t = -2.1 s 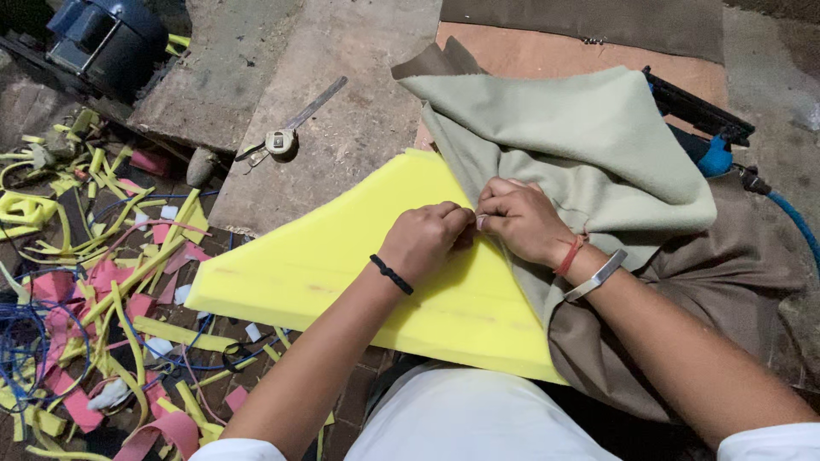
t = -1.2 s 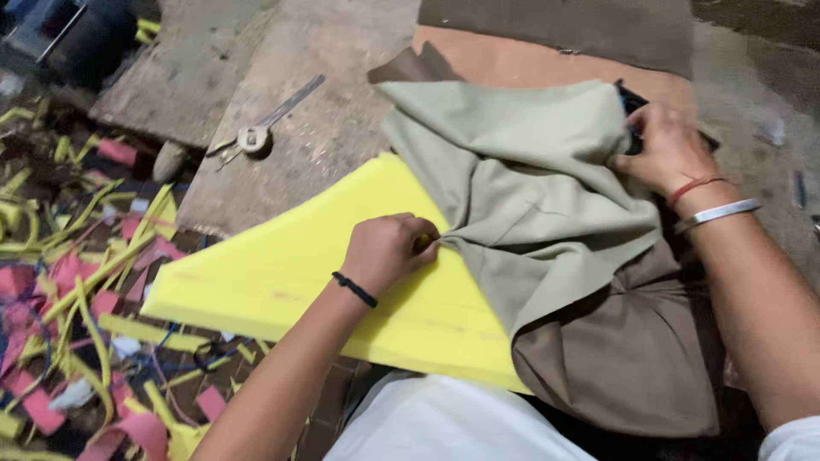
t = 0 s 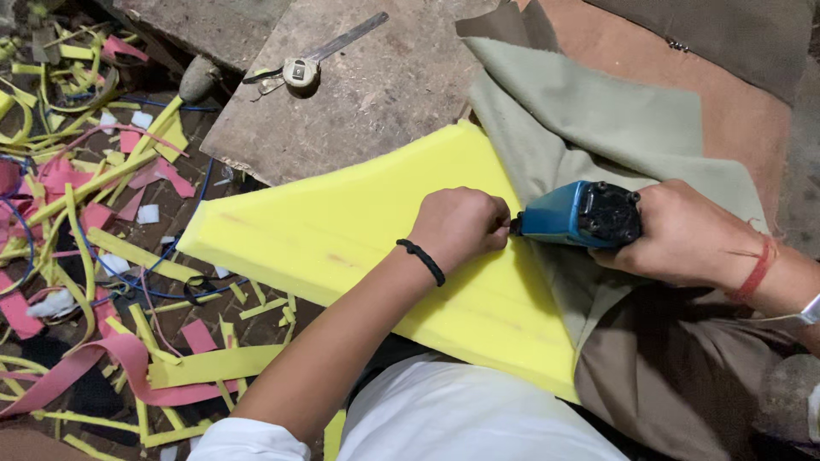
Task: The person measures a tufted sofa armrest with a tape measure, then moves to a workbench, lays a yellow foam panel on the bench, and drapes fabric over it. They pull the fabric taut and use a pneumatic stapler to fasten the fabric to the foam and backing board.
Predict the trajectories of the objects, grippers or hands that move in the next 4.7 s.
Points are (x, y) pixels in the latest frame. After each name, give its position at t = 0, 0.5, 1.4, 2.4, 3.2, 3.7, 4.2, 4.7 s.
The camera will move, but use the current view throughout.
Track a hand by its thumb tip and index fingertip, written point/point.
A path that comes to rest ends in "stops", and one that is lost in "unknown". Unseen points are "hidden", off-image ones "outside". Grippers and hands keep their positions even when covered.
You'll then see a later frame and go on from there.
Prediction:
blue pneumatic stapler: (589, 215) (588, 222) (580, 214) (592, 223) (668, 164) (673, 62) (710, 100) (710, 100)
brown fabric with grey-green backing: (641, 275) (641, 283) (630, 284) (630, 284) (630, 284) (630, 284) (651, 260) (537, 256)
left hand: (501, 231)/(500, 226) (506, 240)/(500, 240) (506, 180)/(508, 174) (515, 171)/(518, 165) (476, 160)/(477, 156) (458, 160)/(454, 157) (537, 204)/(563, 160) (281, 182)/(224, 141)
right hand: (596, 258)/(628, 243) (609, 269)/(636, 254) (601, 254)/(639, 248) (619, 266)/(655, 258) (646, 205)/(664, 165) (636, 86)/(662, 45) (637, 171)/(652, 134) (449, 364)/(466, 269)

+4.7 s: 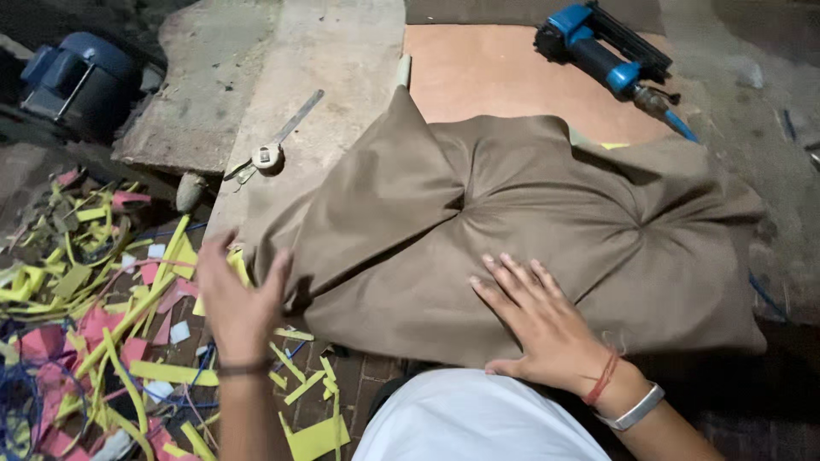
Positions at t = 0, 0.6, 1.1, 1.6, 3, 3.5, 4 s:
blue pneumatic stapler: (600, 51) (600, 51) (600, 51) (600, 51) (578, 89) (594, 89) (608, 95)
brown fabric with grey-green backing: (512, 230) (494, 229) (482, 235) (485, 235) (517, 246) (527, 241) (524, 243)
yellow foam panel: (615, 146) (615, 146) (599, 141) (580, 135) (594, 185) stops
left hand: (283, 257)/(225, 239) (196, 273)/(181, 282) (464, 318)/(494, 290) (424, 328)/(443, 314) (515, 212)/(498, 211) (528, 206)/(512, 205) (527, 209)/(516, 208)
right hand: (490, 372)/(470, 275) (550, 324)/(540, 297) (532, 325)/(523, 284) (515, 307)/(509, 303) (570, 150)/(573, 116) (594, 118)/(587, 99) (537, 88)/(537, 84)

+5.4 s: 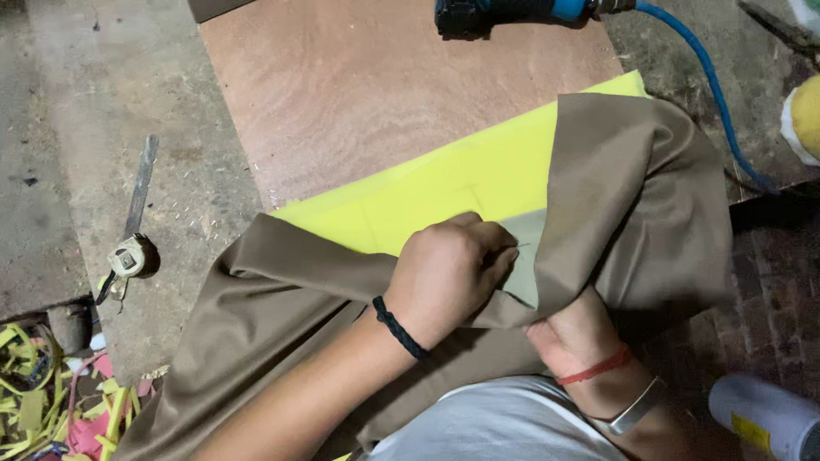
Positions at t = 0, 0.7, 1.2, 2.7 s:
brown fabric with grey-green backing: (474, 327) (467, 316) (473, 289) (477, 309)
left hand: (509, 255)/(505, 244) (491, 254)/(506, 233) (476, 199)/(480, 184) (477, 195)/(491, 184)
right hand: (539, 264)/(524, 247) (529, 253)/(517, 242) (509, 218)/(514, 215) (480, 212)/(492, 206)

